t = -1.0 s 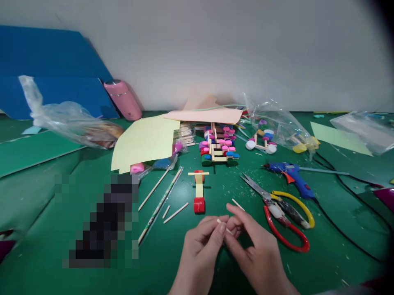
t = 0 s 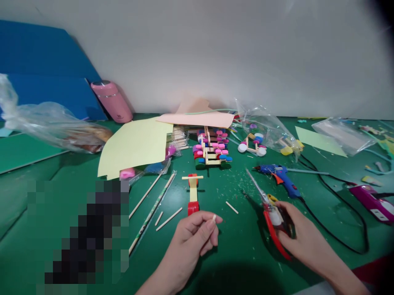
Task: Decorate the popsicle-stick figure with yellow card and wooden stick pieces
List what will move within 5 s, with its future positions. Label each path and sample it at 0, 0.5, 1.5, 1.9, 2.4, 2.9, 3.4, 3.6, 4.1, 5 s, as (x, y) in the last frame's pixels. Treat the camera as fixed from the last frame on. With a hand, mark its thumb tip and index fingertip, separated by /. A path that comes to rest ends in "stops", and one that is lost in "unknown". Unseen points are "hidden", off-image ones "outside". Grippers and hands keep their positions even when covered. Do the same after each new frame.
red and yellow handled scissors: (272, 211) (251, 242) (253, 251) (252, 250) (252, 252) (268, 220) (264, 215) (264, 215) (262, 204) (263, 204)
short wooden stick piece: (214, 218) (212, 221) (216, 224) (216, 226) (220, 230) (225, 231) (219, 229) stops
medium-length wooden stick piece: (169, 219) (169, 219) (169, 219) (169, 219) (169, 219) (169, 219) (169, 219) (169, 219) (175, 212) (168, 217)
left hand: (217, 219)/(222, 224) (213, 223)/(217, 228) (214, 228)/(222, 240) (216, 229)/(224, 244) (221, 232)/(228, 249) (224, 233)/(229, 224) (209, 236)/(218, 222) (202, 232)/(205, 226) (173, 217)/(170, 225) (200, 226)/(199, 205)
right hand: (276, 226)/(272, 206) (267, 275)/(250, 225) (258, 267)/(250, 250) (256, 266)/(250, 251) (252, 268)/(249, 259) (258, 228)/(261, 221) (254, 220)/(259, 210) (254, 220)/(258, 210) (264, 214)/(269, 199) (239, 215)/(236, 219)

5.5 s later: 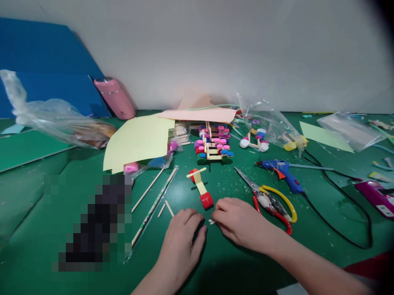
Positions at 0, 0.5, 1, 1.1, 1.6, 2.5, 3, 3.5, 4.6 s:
popsicle-stick figure with red caps and yellow card: (201, 188) (201, 188) (201, 188) (201, 188) (205, 194) (210, 202) (205, 203) stops
short wooden stick piece: (212, 222) (211, 220) (208, 213) (207, 212) (221, 209) (224, 222) (231, 219) (221, 210) (218, 210)
short wooden stick piece: (211, 220) (211, 220) (209, 214) (208, 213) (222, 210) (224, 222) (235, 215) (225, 207) (220, 209)
left hand: (203, 226)/(207, 222) (192, 212)/(194, 206) (182, 177)/(192, 164) (183, 177)/(195, 168) (186, 194)/(189, 185) (191, 195)/(196, 186) (186, 208)/(187, 206) (223, 220)/(224, 230) (224, 224)/(226, 231)
right hand: (219, 222)/(218, 225) (219, 221)/(216, 224) (214, 218)/(208, 221) (212, 216)/(205, 218) (225, 212)/(220, 215) (226, 225)/(220, 227) (231, 216)/(226, 217) (220, 211)/(217, 212) (214, 214)/(215, 221)

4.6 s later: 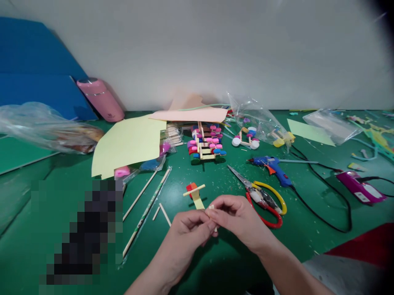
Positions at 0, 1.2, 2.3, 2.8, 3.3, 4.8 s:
short wooden stick piece: (211, 209) (214, 208) (216, 217) hidden hidden (219, 211)
short wooden stick piece: (213, 208) (216, 208) (218, 217) hidden hidden (220, 211)
left hand: (218, 222)/(220, 229) (221, 222)/(221, 232) (222, 225)/(225, 234) (223, 216)/(227, 227) (232, 217)/(239, 233) (215, 217)/(222, 212)
right hand: (208, 213)/(209, 220) (212, 213)/(214, 221) (214, 208)/(220, 220) (215, 210)/(220, 223) (224, 211)/(224, 222) (221, 204)/(226, 218)

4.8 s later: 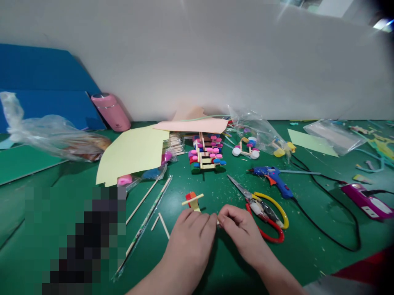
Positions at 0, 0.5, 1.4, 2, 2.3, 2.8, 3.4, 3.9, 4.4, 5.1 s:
short wooden stick piece: (218, 223) (223, 231) (218, 225) (219, 225) (219, 219) (219, 223) (218, 217) (213, 215) (214, 212) (216, 214)
short wooden stick piece: (219, 223) (225, 233) (219, 225) (220, 225) (220, 218) (220, 224) (221, 217) (222, 223) stops
left hand: (213, 228)/(220, 224) (227, 233)/(227, 247) (222, 218)/(230, 233) (223, 218)/(229, 233) (225, 220)/(230, 233) (225, 221)/(229, 234) (226, 226)/(230, 243) (220, 221)/(225, 235) (220, 221)/(225, 235) (222, 219)/(225, 232)
right hand: (219, 215)/(225, 230) (225, 226)/(231, 236) (217, 212)/(220, 222) (218, 210)/(221, 220) (217, 209)/(222, 222) (216, 212)/(222, 224) (220, 222)/(219, 226) (221, 222)/(221, 226) (226, 225)/(217, 217) (221, 219)/(215, 214)

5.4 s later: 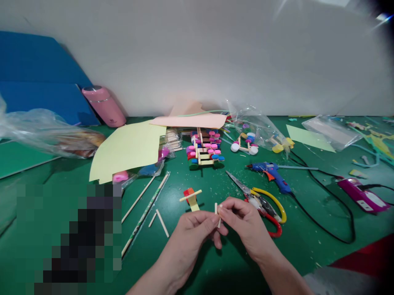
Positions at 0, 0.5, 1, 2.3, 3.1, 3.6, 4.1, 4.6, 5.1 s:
red and yellow handled scissors: (255, 201) (255, 201) (255, 201) (255, 201) (255, 201) (255, 201) (255, 201) (254, 201) (269, 213)
short wooden stick piece: (216, 210) (218, 213) (217, 212) (220, 223) hidden hidden (233, 242) (208, 210) (216, 210)
short wooden stick piece: (220, 218) (220, 215) (220, 215) (222, 223) hidden hidden (234, 242) (211, 210) (219, 210)
left hand: (221, 215)/(227, 230) (223, 214)/(232, 233) (223, 214)/(231, 233) (224, 216)/(233, 230) (228, 226)/(235, 236) (234, 237)/(246, 250) (237, 245)/(245, 262) (213, 212)/(219, 217) (224, 212)/(228, 222)
right hand: (219, 210)/(220, 218) (218, 208)/(221, 217) (219, 209)/(221, 217) (215, 206)/(225, 217) (223, 218)/(220, 222) (231, 231)/(226, 235) (236, 247)/(228, 239) (270, 219)/(264, 197) (266, 226)/(261, 208)

